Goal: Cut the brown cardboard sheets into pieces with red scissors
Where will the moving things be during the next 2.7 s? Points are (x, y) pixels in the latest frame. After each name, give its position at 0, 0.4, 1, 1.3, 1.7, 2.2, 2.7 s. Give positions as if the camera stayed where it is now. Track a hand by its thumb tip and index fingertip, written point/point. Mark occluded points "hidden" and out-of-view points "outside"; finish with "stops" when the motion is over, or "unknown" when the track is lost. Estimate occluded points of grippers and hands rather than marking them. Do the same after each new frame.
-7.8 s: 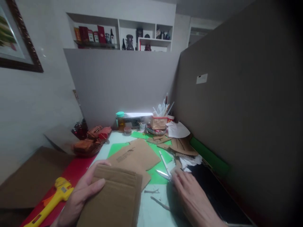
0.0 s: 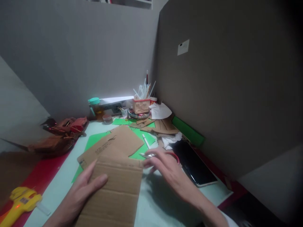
brown cardboard sheet: (113, 197) (105, 200) (88, 196) (86, 189) (97, 187) (96, 185) (95, 185)
red scissors: (163, 155) (157, 160) (158, 166) (143, 165) (142, 168) (139, 173) (141, 171)
left hand: (108, 169)/(110, 154) (103, 169)/(107, 152) (86, 165)/(95, 149) (83, 160)/(88, 147) (89, 172)/(93, 152) (89, 171)/(87, 154) (91, 172)/(87, 155)
right hand: (149, 159)/(145, 163) (164, 166)/(160, 167) (150, 172)/(146, 156) (138, 175)/(132, 165) (139, 181)/(134, 170) (140, 189)/(133, 180) (137, 181)/(137, 181)

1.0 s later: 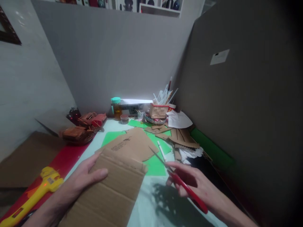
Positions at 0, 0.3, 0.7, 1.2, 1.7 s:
brown cardboard sheet: (108, 194) (105, 186) (114, 186) (114, 184) (114, 184)
red scissors: (179, 181) (163, 176) (161, 178) (158, 183) (160, 182)
left hand: (110, 162)/(116, 147) (107, 157)/(109, 144) (109, 169)/(112, 149) (111, 169)/(108, 150) (112, 170)/(108, 152)
right hand: (172, 186)/(165, 166) (158, 186)/(150, 172) (158, 192)/(151, 178) (159, 201)/(150, 189) (156, 192)/(154, 192)

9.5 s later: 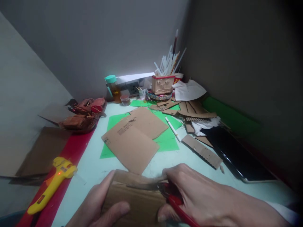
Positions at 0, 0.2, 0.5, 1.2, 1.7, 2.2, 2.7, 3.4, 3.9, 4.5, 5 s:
brown cardboard sheet: (133, 205) (133, 207) (134, 210) (135, 217) (139, 221) (139, 220) outside outside outside outside outside
red scissors: (170, 197) (174, 198) (173, 197) (175, 203) (178, 211) (172, 210) (173, 213) (169, 213) (166, 213) (164, 213) (161, 213)
right hand: (158, 219)/(172, 198) outside/(182, 204) outside/(180, 205) outside/(179, 209) (177, 225)/(179, 226) outside/(175, 225) outside/(174, 224) outside/(171, 224) outside/(176, 226) outside/(169, 222) (140, 226)/(168, 222)

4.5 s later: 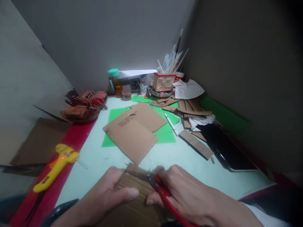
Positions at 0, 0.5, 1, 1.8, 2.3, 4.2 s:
brown cardboard sheet: (133, 209) (131, 210) (132, 209) (131, 215) (127, 219) (134, 172)
red scissors: (161, 190) (158, 190) (159, 189) (156, 192) (152, 188) (169, 134)
left hand: (143, 190)/(148, 182) (142, 191)/(147, 185) (143, 190)/(148, 183) (143, 192)/(147, 187) (144, 191)/(145, 188) (126, 146)/(126, 130)
right hand: (144, 203)/(164, 199) (140, 199)/(163, 199) (141, 199)/(164, 202) (143, 195)/(157, 202) (141, 190)/(159, 201) (157, 139)/(163, 155)

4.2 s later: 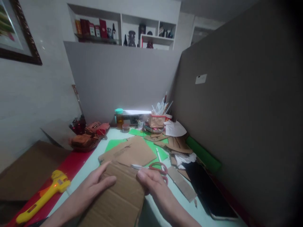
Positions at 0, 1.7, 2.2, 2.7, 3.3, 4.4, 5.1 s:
brown cardboard sheet: (118, 199) (124, 142) (124, 164) (130, 166) (136, 167) (108, 162) (98, 157)
red scissors: (154, 169) (154, 169) (154, 169) (154, 169) (154, 169) (152, 169) (167, 171)
left hand: (116, 173)/(119, 160) (130, 148)/(127, 143) (121, 156)/(118, 153) (131, 159)/(126, 157) (136, 166)/(124, 160) (107, 152)/(108, 151) (98, 150)/(100, 147)

